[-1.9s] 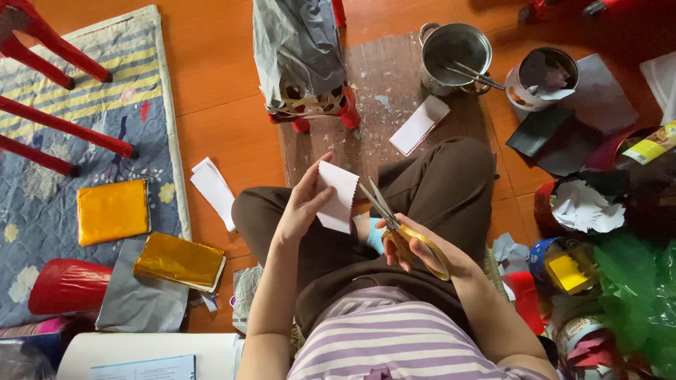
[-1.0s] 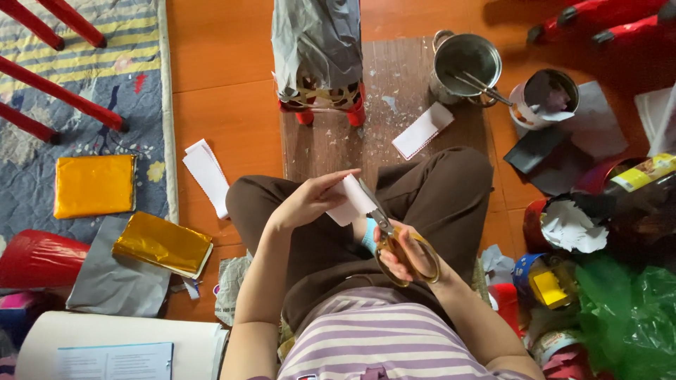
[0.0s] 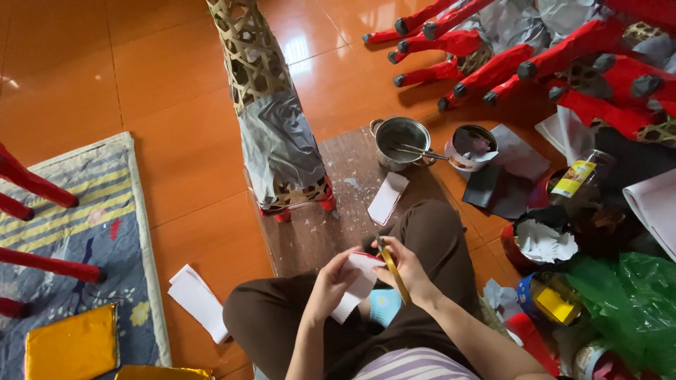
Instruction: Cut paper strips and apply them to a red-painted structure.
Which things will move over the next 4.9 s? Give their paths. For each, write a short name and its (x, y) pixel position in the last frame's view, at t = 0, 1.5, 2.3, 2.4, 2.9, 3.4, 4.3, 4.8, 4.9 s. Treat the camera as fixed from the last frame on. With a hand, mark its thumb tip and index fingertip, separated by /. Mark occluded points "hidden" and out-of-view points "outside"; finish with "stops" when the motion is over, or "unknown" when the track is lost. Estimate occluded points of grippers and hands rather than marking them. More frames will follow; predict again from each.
yellow-handled scissors: (389, 261) (384, 289) (388, 283) (387, 285) (390, 291) (478, 277) hidden hidden hidden
stack of zigzag-edged paper strips: (356, 283) (333, 286) (345, 270) (346, 271) (354, 277) (345, 267) (381, 236) (373, 238) (371, 239)
left hand: (358, 276)/(360, 250) (332, 257)/(335, 264) (349, 267)/(347, 285) (350, 267)/(348, 285) (354, 279)/(355, 284) (348, 261)/(352, 250) (352, 261)/(348, 249) (351, 253)/(349, 247) (351, 251)/(348, 247)
right hand: (373, 273)/(371, 248) (397, 305)/(367, 288) (413, 278)/(369, 285) (414, 279)/(370, 288) (401, 279)/(375, 296) (471, 281)/(479, 268) (383, 212)/(388, 205) (387, 176)/(382, 174) (409, 163)/(407, 165)

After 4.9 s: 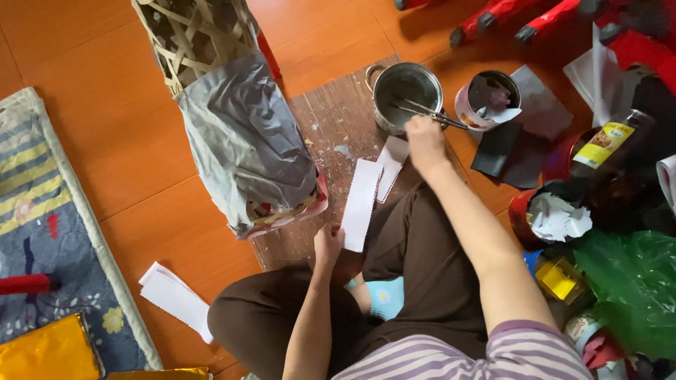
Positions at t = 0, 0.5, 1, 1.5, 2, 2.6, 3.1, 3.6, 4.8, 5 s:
red paper strip with white back: hidden (357, 199) (307, 232) (309, 229) (309, 229) (314, 224) (307, 237) (317, 243) (305, 245) (303, 248)
thin glue brush: (426, 113) (396, 125) (393, 136) (342, 262) (281, 230) (331, 290) (332, 302) (322, 265) (404, 169) (399, 155)
left hand: (342, 231)/(338, 226) (345, 228)/(344, 227) (300, 253)/(301, 253) (319, 243)/(319, 251) (324, 247)/(323, 246) (312, 238)/(323, 250) (315, 250)/(317, 250) (330, 261)/(332, 260) (325, 270)/(324, 267) (308, 267)/(306, 268)
right hand: (412, 127)/(408, 128) (405, 159)/(409, 149) (402, 156)/(391, 159) (369, 274)/(358, 263) (301, 240)/(298, 234) (370, 303)/(351, 291) (373, 312)/(353, 300) (353, 275)/(338, 262) (419, 188)/(416, 176) (408, 169)/(404, 157)

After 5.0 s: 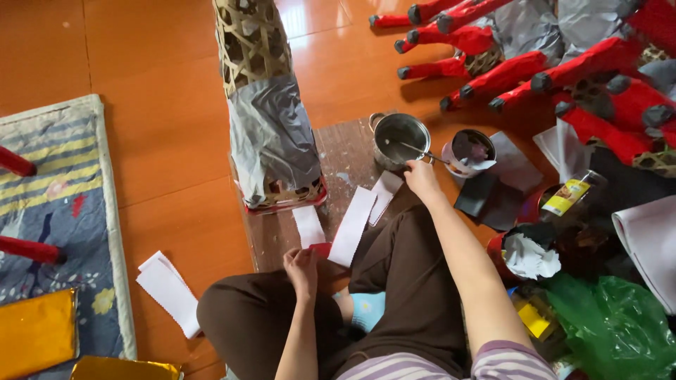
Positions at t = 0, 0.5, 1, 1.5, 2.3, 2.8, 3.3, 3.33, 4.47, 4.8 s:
red paper strip with white back: (312, 232) (319, 246) (331, 250) (328, 237) (289, 218) (283, 214) (272, 179) (270, 174) (264, 149) (263, 160)
thin glue brush: (400, 155) (389, 164) stops
woven bamboo horse with grey paper and red legs: (272, 137) (272, 137) (272, 137) (272, 137) (272, 137) (272, 137) (254, 130) (252, 125) (230, 107) (231, 111)
left hand: (314, 250)/(312, 252) (325, 250)/(322, 246) (321, 261)/(309, 259) (287, 262)/(281, 260) (230, 228)/(235, 227) (223, 209)/(231, 208) (204, 171)/(212, 167) (205, 169)/(212, 164) (180, 139)/(193, 145) (185, 146)/(198, 152)
right hand: (407, 173)/(404, 164) (331, 251)/(324, 237) (350, 238)/(347, 238) (368, 227)/(366, 224) (331, 198)/(326, 201) (321, 185)/(311, 187) (319, 144)/(309, 148) (318, 140)/(309, 146) (304, 131)/(299, 139) (299, 141)/(296, 145)

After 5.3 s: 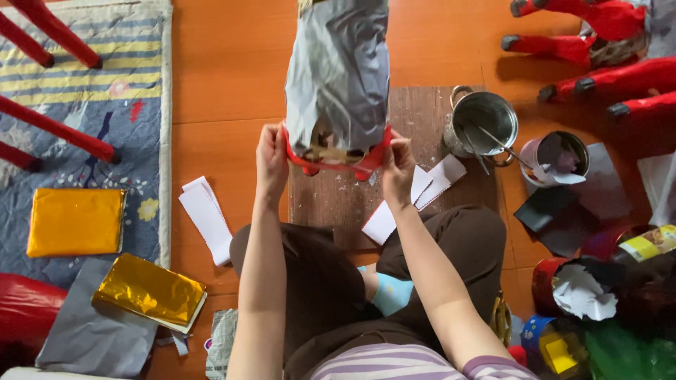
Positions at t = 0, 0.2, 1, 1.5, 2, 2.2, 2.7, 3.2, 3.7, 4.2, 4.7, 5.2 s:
stack of zigzag-edged paper strips: (384, 216) (384, 216) (384, 216) (384, 216) (384, 216) (384, 216) (384, 216) (405, 194) (377, 184) stops
red paper strip with white back: (338, 167) (337, 179) (342, 186) (337, 188) (339, 180) (317, 161) stops
red paper strip with white back: hidden hidden hidden hidden hidden hidden hidden hidden (388, 188) (352, 192) (327, 186) (333, 188)
thin glue brush: (476, 152) (476, 152) (476, 152) (476, 152) (476, 152) (476, 152) (476, 152) (484, 136) (464, 131) (441, 130) (380, 197) (330, 190)
woven bamboo horse with grey paper and red legs: (338, 79) (339, 99) (306, 94) stops
left hand: (280, 127)/(289, 136) (288, 145)/(294, 154) (286, 140)/(296, 128) (295, 147)/(308, 133) (288, 125)/(295, 111) (253, 148)/(248, 144) (377, 219)/(362, 205) (374, 211)/(364, 209) (367, 202)/(367, 198) (328, 208)/(327, 198) (325, 209)/(322, 202) (337, 214)/(332, 204)
right hand: (388, 141)/(381, 144) (387, 156)/(381, 159) (388, 129)/(375, 101) (383, 120)/(362, 108) (379, 103)/(364, 89) (385, 155)/(384, 140) (385, 203)/(376, 190) (468, 139)/(471, 137) (455, 159)/(455, 155) (437, 152)/(422, 155) (400, 210)/(392, 199) (344, 200)/(349, 203)

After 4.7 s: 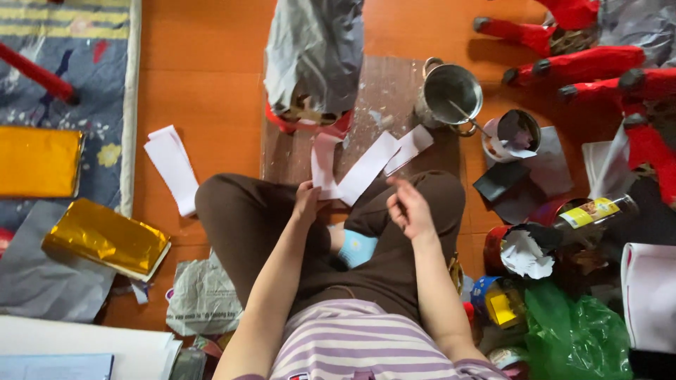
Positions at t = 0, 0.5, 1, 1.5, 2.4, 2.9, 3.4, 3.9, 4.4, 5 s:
red paper strip with white back: (323, 165) (329, 169) (329, 171) (320, 165) (324, 171) (325, 180) (333, 171) (329, 175) (321, 169) (339, 173)
thin glue brush: (384, 169) (322, 162) (340, 199) (350, 199) (329, 155) (437, 160) (453, 114) stops
left hand: (320, 187)/(317, 180) (330, 194)/(325, 185) (329, 195)/(326, 190) (330, 190)/(321, 183) (327, 199)/(327, 189) (332, 202)/(332, 194) (339, 178)/(344, 178) (336, 186)/(339, 176) (336, 180)/(334, 179) (339, 173)/(338, 168)
right hand: (399, 186)/(392, 176) (341, 177)/(346, 181) (374, 233)/(358, 213) (375, 235)/(360, 220) (342, 185)/(333, 173) (437, 180)/(436, 170) (407, 129)/(399, 125) (401, 130)/(405, 109) (423, 128)/(437, 106) (353, 166)/(353, 164)

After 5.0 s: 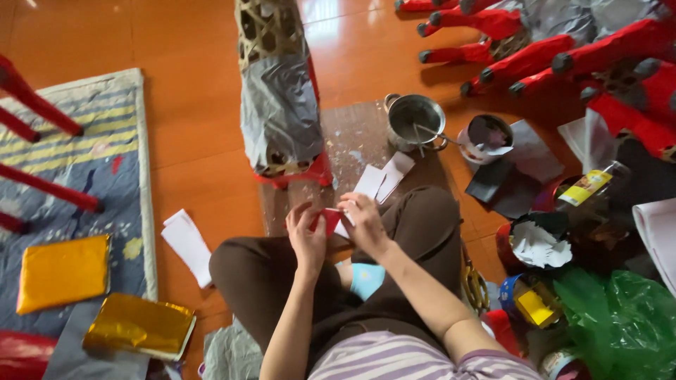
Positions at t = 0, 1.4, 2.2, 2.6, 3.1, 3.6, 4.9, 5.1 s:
red paper strip with white back: (331, 220) (296, 186) (299, 184) (297, 185) (293, 180) (285, 174) stops
thin glue brush: (418, 138) (418, 138) (418, 138) (418, 138) (418, 138) (418, 138) (396, 152) (375, 158)
left hand: (325, 217)/(322, 213) (250, 171)/(260, 175) (259, 157)/(263, 153) (257, 166)/(251, 159) (252, 171)/(267, 158) (336, 223)/(329, 223) (342, 228)/(345, 221) (342, 229)/(342, 219)
right hand: (337, 209)/(336, 206) (339, 162)/(333, 168) (334, 155)/(325, 144) (340, 143)/(331, 131) (333, 135)/(327, 117) (357, 220)/(364, 203) (404, 169)/(392, 171) (391, 182)/(387, 175)

